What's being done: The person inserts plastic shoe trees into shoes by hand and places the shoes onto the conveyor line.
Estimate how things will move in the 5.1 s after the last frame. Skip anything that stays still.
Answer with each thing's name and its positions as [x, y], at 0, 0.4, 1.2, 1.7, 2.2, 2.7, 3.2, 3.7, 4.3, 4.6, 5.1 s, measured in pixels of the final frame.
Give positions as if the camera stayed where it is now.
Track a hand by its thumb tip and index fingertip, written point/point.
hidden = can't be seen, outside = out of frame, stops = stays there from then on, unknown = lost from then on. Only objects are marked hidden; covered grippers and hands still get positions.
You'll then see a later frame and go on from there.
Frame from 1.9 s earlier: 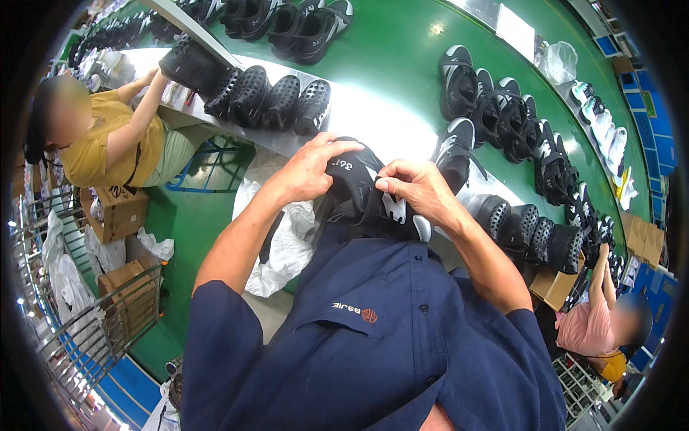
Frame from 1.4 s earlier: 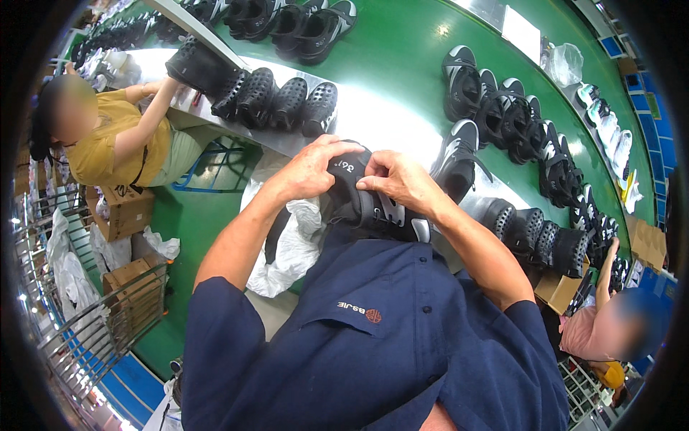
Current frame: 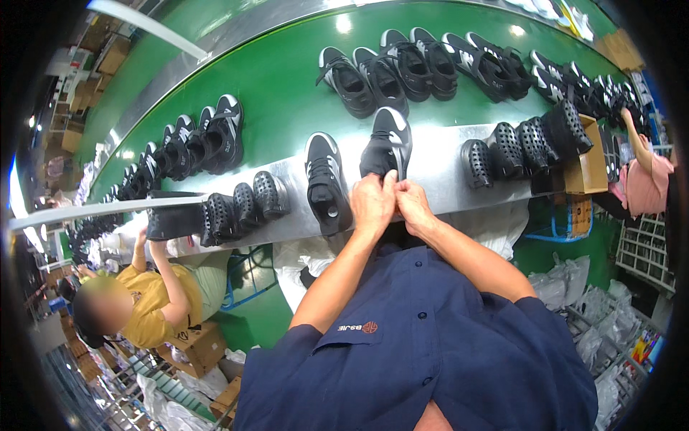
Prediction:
black and grey sneaker: [326, 183] [326, 183] [326, 183] [326, 183] [326, 183] [316, 187] [265, 130] [254, 119] [239, 128] stops
black and grey sneaker: [385, 149] [383, 159] [382, 162] [389, 162] [386, 163] [356, 174] [302, 124] [285, 117] [264, 122] stops
black and grey sneaker: [344, 83] [344, 83] [344, 83] [344, 83] [344, 83] [344, 83] [344, 83] [344, 83] [339, 136] [348, 145] [342, 149]
black and grey sneaker: [380, 81] [380, 81] [380, 81] [380, 81] [380, 81] [380, 81] [380, 81] [380, 81] [374, 125] [389, 151] [392, 152]
black and grey sneaker: [406, 65] [406, 65] [406, 65] [406, 65] [406, 65] [406, 65] [384, 62] [438, 62] [424, 62] stops
black and grey sneaker: [435, 62] [435, 62] [435, 62] [435, 62] [435, 62] [435, 62] [414, 53] [467, 58] [452, 68] stops
left hand: [394, 175]/[379, 182] [374, 171]/[372, 179] [369, 174]/[370, 181] [382, 182]/[375, 175] [381, 194]/[374, 185] [375, 229]/[367, 210] [308, 160]/[295, 152] [276, 157]/[273, 134] [353, 179]/[358, 169] [369, 186]/[361, 166] [399, 180]/[390, 162]
right hand: [388, 188]/[390, 191] [397, 173]/[395, 181] [389, 172]/[393, 177] [408, 188]/[418, 178] [409, 183]/[414, 181] [385, 189]/[385, 174] [401, 103]/[403, 85] [455, 87]/[467, 85] [387, 169]/[391, 159] [433, 195]/[440, 182] [540, 155]/[553, 159]

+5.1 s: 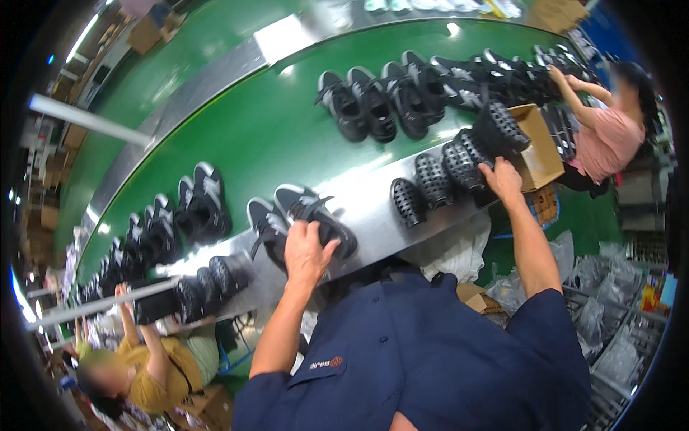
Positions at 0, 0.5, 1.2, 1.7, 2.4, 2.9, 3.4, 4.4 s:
black and grey sneaker: [269, 228] [271, 231] [271, 231] [269, 236] [270, 238] [270, 238] [270, 238] [293, 211]
black and grey sneaker: [317, 218] [320, 221] [330, 208] [336, 205] [325, 215] stops
black perforated plastic shoe tree: [480, 164] [378, 227] [350, 218] hidden hidden hidden hidden hidden
black perforated plastic shoe tree: hidden hidden hidden hidden [178, 311] [174, 309] [300, 282] [326, 270]
left hand: [332, 240]/[318, 226] [322, 219]/[319, 216] [340, 227]/[317, 187] [309, 257]/[286, 249] [196, 309]/[186, 312] [189, 322]/[177, 326] [291, 255]/[286, 236] [313, 239]/[308, 230]
right hand: [481, 164]/[498, 163] [400, 242]/[422, 242] [361, 222]/[367, 203] [362, 209]/[365, 201] [369, 232]/[376, 228] [331, 252]/[337, 248] [302, 288]/[302, 278] [341, 274]/[357, 257]

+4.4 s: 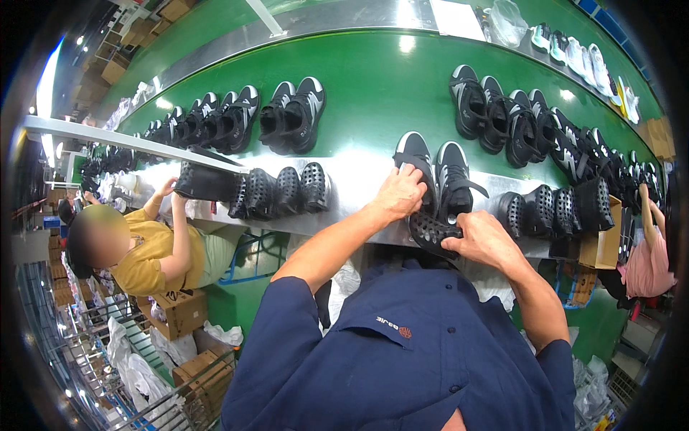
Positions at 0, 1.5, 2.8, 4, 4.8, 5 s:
black and grey sneaker: [277, 116] [277, 116] [277, 116] [258, 114] stops
black and grey sneaker: [305, 114] [305, 114] [305, 114] [286, 114] [296, 107] [291, 109]
black and grey sneaker: [415, 167] [413, 180] [402, 165] [336, 100] stops
black and grey sneaker: [453, 181] [454, 189] [437, 170] [375, 104] stops
left hand: [417, 203]/[417, 191] [413, 191]/[406, 177] [426, 214]/[421, 203] [274, 126]/[273, 125] [289, 131]/[285, 130] [270, 137]/[264, 136]
right hand: [449, 245]/[468, 238] [462, 208]/[474, 200] [441, 199]/[443, 198] [369, 159]/[369, 155] [302, 148]/[306, 137] [306, 149]/[301, 132]

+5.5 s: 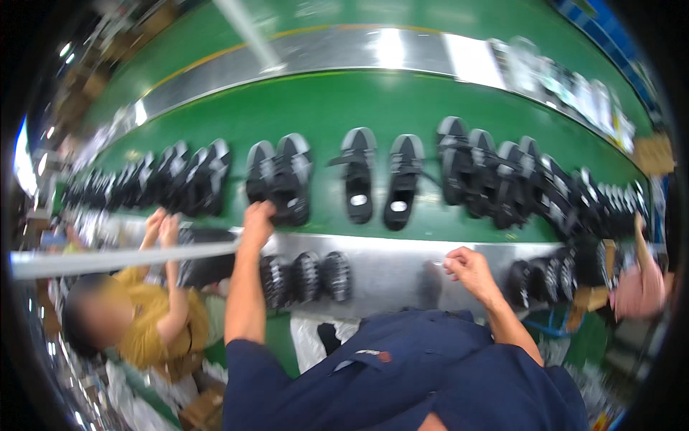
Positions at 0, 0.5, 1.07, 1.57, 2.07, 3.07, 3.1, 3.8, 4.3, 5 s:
black and grey sneaker: [261, 175] [242, 183] stops
black and grey sneaker: [292, 179] [272, 184] stops
black and grey sneaker: [453, 161] [453, 161] [442, 158] [420, 257] [414, 248] [411, 259] [411, 259] [428, 264] [442, 260] [442, 260]
black and grey sneaker: [481, 172] [481, 172] [472, 173] [468, 263] [461, 259] [477, 264] [476, 262] [473, 263] [473, 270] [473, 270]
black and grey sneaker: [507, 184] [507, 184] [504, 163] [483, 155] stops
black and grey sneaker: [530, 175] [530, 175] [529, 167] [508, 164] stops
black perforated plastic shoe tree: hidden hidden hidden hidden [566, 265] [471, 279] [471, 278] hidden hidden hidden
left hand: [266, 217]/[272, 212] [450, 225]/[465, 201] [465, 209]/[460, 200] [441, 305]/[440, 286] [444, 276]/[443, 272] [481, 269]/[476, 265] [479, 268]/[476, 263] [446, 300]/[429, 289] [383, 296]/[376, 286] [264, 327]/[240, 327]
right hand: [448, 262]/[446, 261] [504, 229]/[518, 209] [503, 194]/[510, 176] [477, 312]/[482, 293] [560, 278]/[569, 281] [468, 287]/[476, 286] [466, 288]/[475, 285] [479, 274]/[480, 268] [486, 302]/[495, 293] [439, 327]/[445, 312]

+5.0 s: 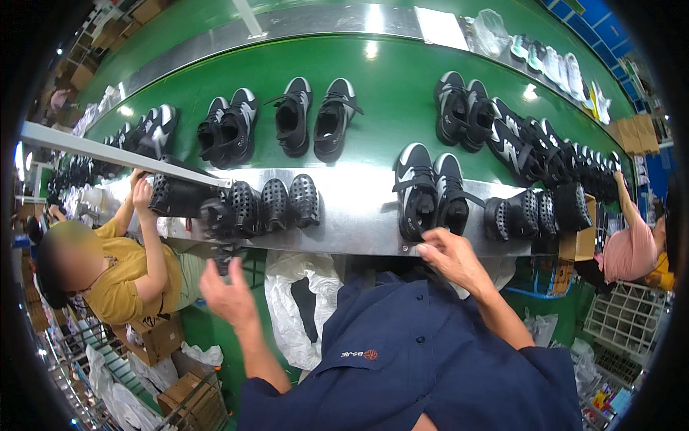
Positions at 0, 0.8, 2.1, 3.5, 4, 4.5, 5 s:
black and grey sneaker: [416, 192] [416, 192] [415, 186] [395, 191] [392, 195] [398, 212] [406, 237]
black perforated plastic shoe tree: [219, 231] [439, 255] [447, 241] hidden hidden hidden hidden
left hand: [235, 261]/[210, 261] [421, 213]/[421, 214] [419, 216]/[421, 205] [403, 218]/[393, 215] [380, 223]/[380, 215] [349, 235]/[349, 200] [364, 232]/[391, 195]
right hand: [420, 249]/[425, 238] [442, 272]/[460, 256] [452, 258]/[470, 253] [390, 229]/[393, 243] [390, 230]/[388, 241] [430, 248]/[427, 239] [428, 239]/[430, 240]

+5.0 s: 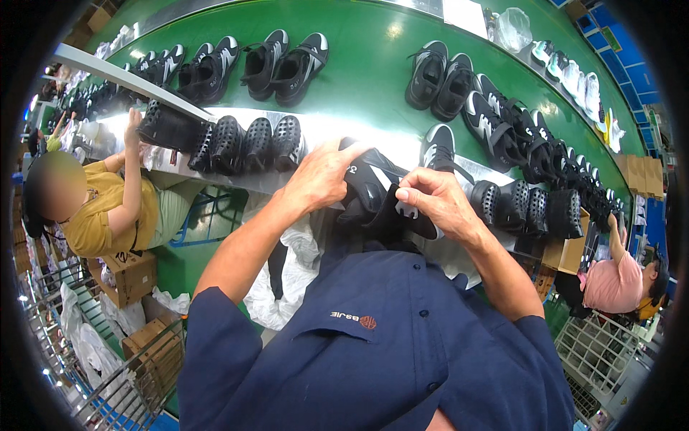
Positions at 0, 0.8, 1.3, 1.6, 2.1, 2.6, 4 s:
black and grey sneaker: [379, 194] [371, 200] [335, 147] [335, 147] [335, 147] [335, 147] [340, 143]
black and grey sneaker: [437, 151] [437, 151] [435, 173] [444, 172] [431, 177] [429, 175] [404, 170]
left hand: [334, 179]/[369, 146] [328, 187]/[352, 154] [409, 196]/[393, 193] [430, 193]/[413, 193] [409, 174]/[402, 187] unknown
right hand: [398, 194]/[401, 198] [387, 176]/[394, 172] [416, 197]/[417, 205] [408, 199]/[407, 206] [449, 184]/[441, 192] [427, 184]/[427, 190] [405, 196]/[411, 197]

